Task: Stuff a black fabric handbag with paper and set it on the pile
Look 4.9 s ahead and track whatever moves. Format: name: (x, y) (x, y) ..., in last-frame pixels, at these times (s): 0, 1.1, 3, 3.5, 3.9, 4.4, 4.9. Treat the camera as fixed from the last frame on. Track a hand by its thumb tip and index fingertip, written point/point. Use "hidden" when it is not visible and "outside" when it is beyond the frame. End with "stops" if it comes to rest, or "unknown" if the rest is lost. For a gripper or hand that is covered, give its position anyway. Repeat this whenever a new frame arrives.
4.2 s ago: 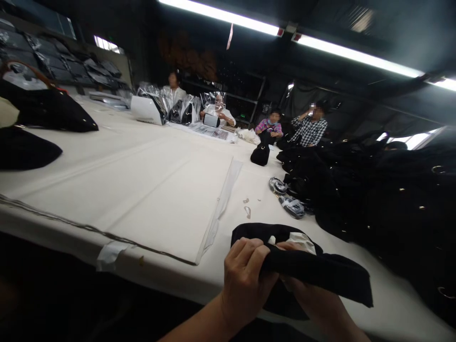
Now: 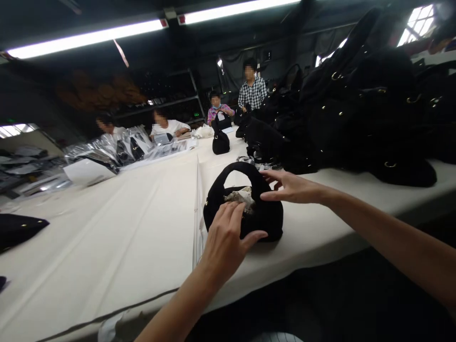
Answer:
black fabric handbag: (244, 209) (269, 218) (267, 227) (261, 228) (261, 226) (260, 226) (261, 231)
crumpled stuffing paper: (240, 198) (257, 210) (262, 222) (261, 226) (264, 223) (264, 224) (261, 227)
left hand: (262, 229)/(249, 204) (259, 206)/(254, 198) (257, 222)/(263, 210) (244, 235)/(263, 220) (250, 232)/(264, 220) (249, 228)/(254, 233) (243, 230)/(262, 219)
right hand: (262, 195)/(257, 175) (283, 182)/(268, 178) (266, 198)/(266, 199) unknown

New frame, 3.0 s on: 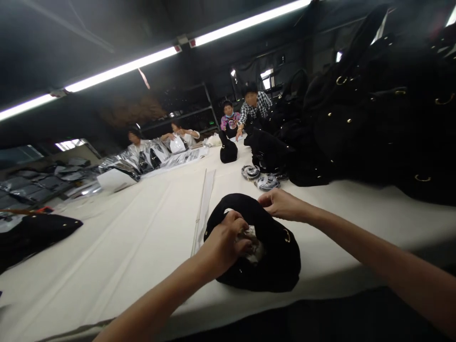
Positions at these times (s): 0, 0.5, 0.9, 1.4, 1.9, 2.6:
black fabric handbag: (255, 249) (247, 251) (251, 247) (250, 246) (247, 253) (233, 253)
crumpled stuffing paper: (251, 243) (247, 249) (253, 244) (254, 244) (248, 249) (240, 240)
left hand: (245, 242)/(253, 230) (229, 257)/(249, 241) (238, 253)/(254, 240) (238, 247)/(244, 253) (230, 250)/(250, 240) (247, 265)/(256, 253)

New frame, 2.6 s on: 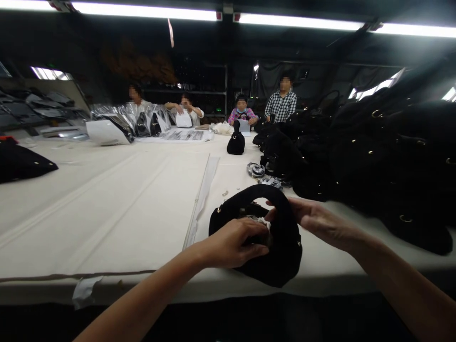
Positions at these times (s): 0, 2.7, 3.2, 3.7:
black fabric handbag: (258, 237) (260, 256) (265, 261) (270, 266)
crumpled stuffing paper: (261, 228) (255, 258) (263, 258) (270, 258)
left hand: (268, 252)/(277, 243) (225, 271)/(242, 265) unknown
right hand: (296, 218)/(270, 212) (229, 226)/(222, 221) unknown

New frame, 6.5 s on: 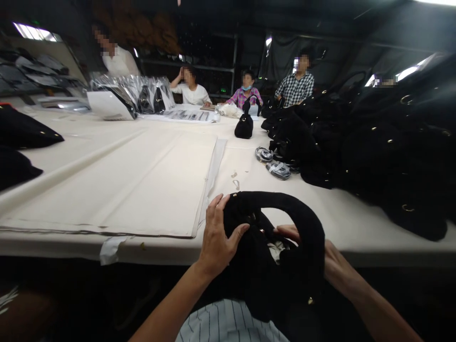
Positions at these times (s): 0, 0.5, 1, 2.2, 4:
black fabric handbag: (269, 261) (271, 230) (261, 201) (253, 154) (240, 126)
crumpled stuffing paper: (276, 250) (281, 225) hidden hidden hidden
left hand: (241, 220)/(229, 196) (249, 195)/(237, 180) (231, 171)/(229, 183) (210, 177)/(210, 172) (217, 183)/(218, 181)
right hand: (331, 289)/(285, 237) (294, 245)/(296, 244) (293, 189)/(293, 197) (254, 155)/(266, 157) (227, 148)/(230, 143)

